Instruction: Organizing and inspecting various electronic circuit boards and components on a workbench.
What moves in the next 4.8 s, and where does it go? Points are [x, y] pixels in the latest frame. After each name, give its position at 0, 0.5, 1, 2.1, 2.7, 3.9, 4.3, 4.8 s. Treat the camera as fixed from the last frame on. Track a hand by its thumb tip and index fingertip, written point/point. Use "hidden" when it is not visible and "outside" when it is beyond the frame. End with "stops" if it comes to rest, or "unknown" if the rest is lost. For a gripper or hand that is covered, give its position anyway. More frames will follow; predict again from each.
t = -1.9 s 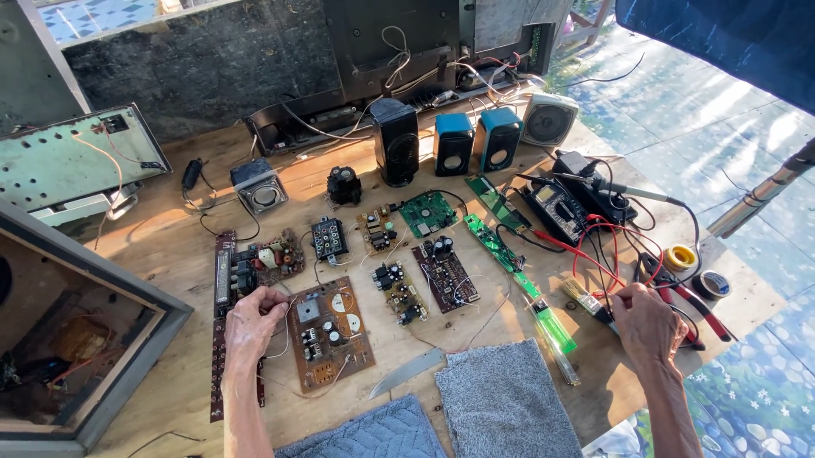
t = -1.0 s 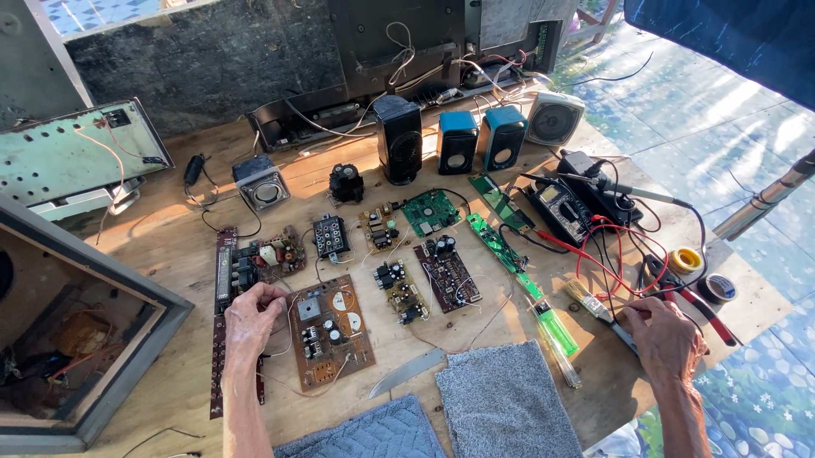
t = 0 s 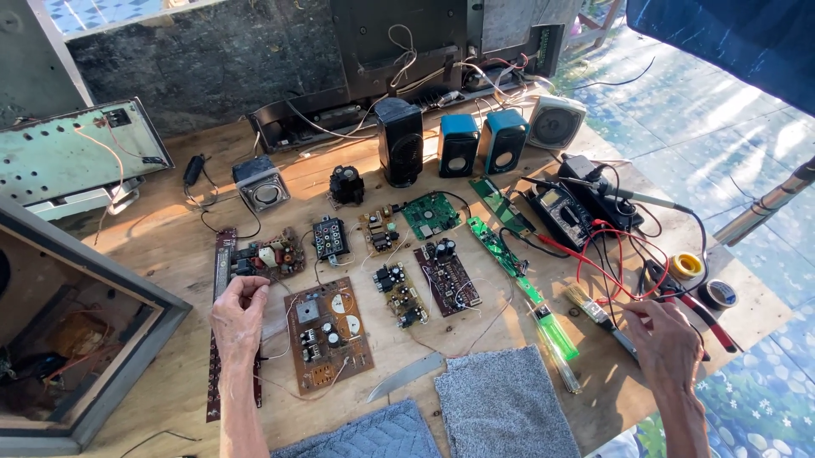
green lighter: [558, 335] [558, 335] [558, 335] [558, 335] [558, 335] [557, 331] [372, 272] [281, 281]
thin white wire: [283, 312] [284, 308] [283, 309] [275, 321] [276, 318] [279, 314] [269, 328] [229, 348]
left hand: [263, 288]/[268, 285] [264, 288]/[268, 284] [265, 289]/[269, 285] [263, 288]/[267, 284] [264, 287]/[266, 283] [268, 286]/[273, 280] [281, 280]/[289, 272] [279, 280]/[281, 263]
right hand: [628, 314]/[627, 310] [623, 300]/[623, 299] [630, 310]/[606, 282] [618, 285]/[622, 284] [567, 345]/[564, 332] [561, 342]/[569, 339] [374, 288]/[382, 276] [289, 299]/[296, 288]

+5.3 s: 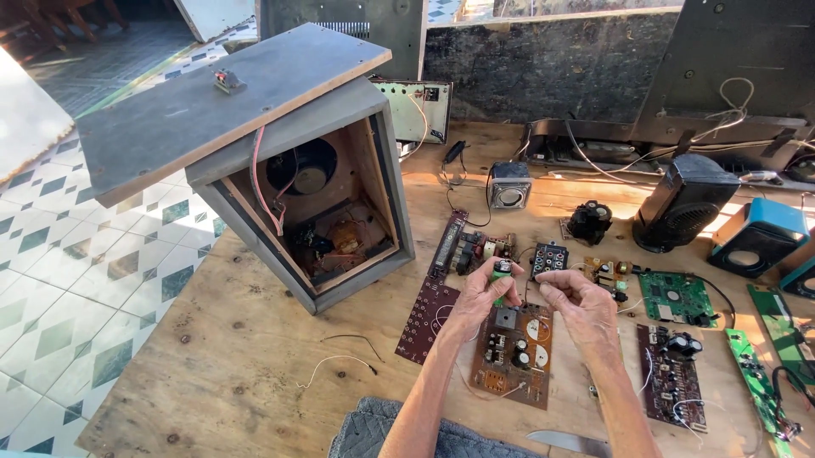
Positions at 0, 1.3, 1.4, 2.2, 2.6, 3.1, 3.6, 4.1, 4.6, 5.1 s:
green lighter: [500, 280] [509, 287] [509, 283] [507, 284] [501, 289] [507, 290] stops
left hand: [513, 276]/[519, 271] [513, 266]/[515, 305] [510, 267]/[511, 301] [525, 284]/[521, 291] [526, 277]/[514, 306] [529, 289]/[510, 303] [526, 293]/[510, 302] stops

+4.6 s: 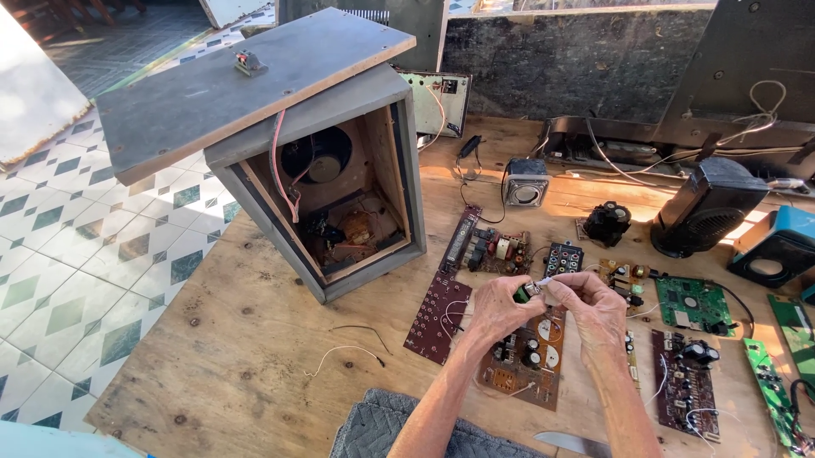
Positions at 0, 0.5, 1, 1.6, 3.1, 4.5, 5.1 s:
green lighter: [525, 293] [523, 291] [515, 290] [490, 280] [497, 287] stops
thin white wire: [542, 282] [542, 282] [540, 282] [514, 293] stops
left hand: [546, 300]/[526, 303] [542, 299]/[522, 304] [537, 295]/[520, 296] [505, 293]/[494, 289] [501, 302]/[496, 294] stops
right hand: [547, 283]/[555, 278] [542, 282]/[552, 278] [546, 280]/[553, 277] [525, 295]/[526, 286] [517, 294]/[516, 289] stops

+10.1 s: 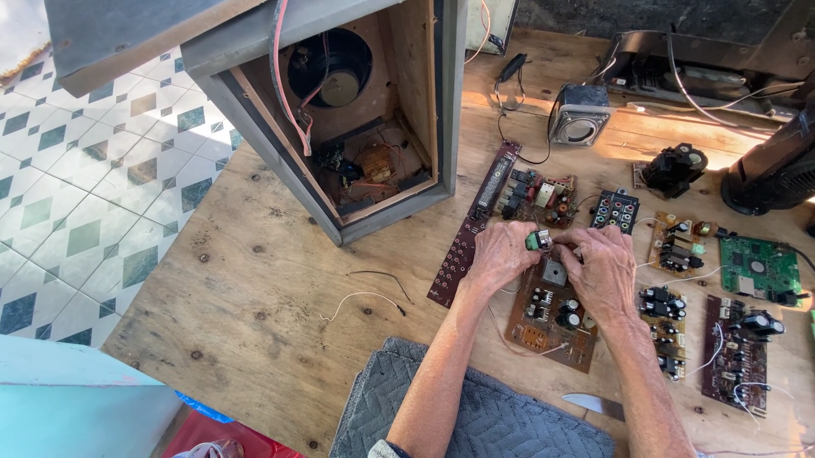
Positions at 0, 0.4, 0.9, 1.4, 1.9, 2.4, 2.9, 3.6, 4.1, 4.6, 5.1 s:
right hand: [558, 248]/[556, 242] [563, 250]/[562, 244] [564, 247]/[559, 242] [562, 249]/[557, 241] [562, 251]/[556, 244] [558, 249]/[556, 239] [557, 248]/[557, 240] [568, 234]/[567, 230] [561, 249]/[559, 243] stops

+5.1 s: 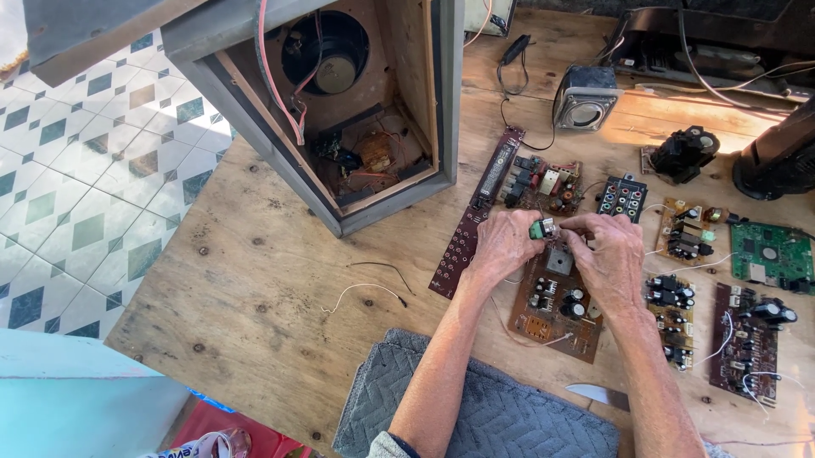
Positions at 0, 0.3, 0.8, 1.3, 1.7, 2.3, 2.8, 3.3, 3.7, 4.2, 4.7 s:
right hand: [564, 234]/[563, 226] [574, 226]/[571, 221] [590, 218]/[591, 212] [563, 238]/[561, 230] [569, 231]/[567, 225] [585, 216]/[587, 213] [569, 227]/[567, 223] [568, 241]/[563, 234] [573, 230]/[568, 220] [575, 228]/[573, 220] [577, 228]/[578, 222]

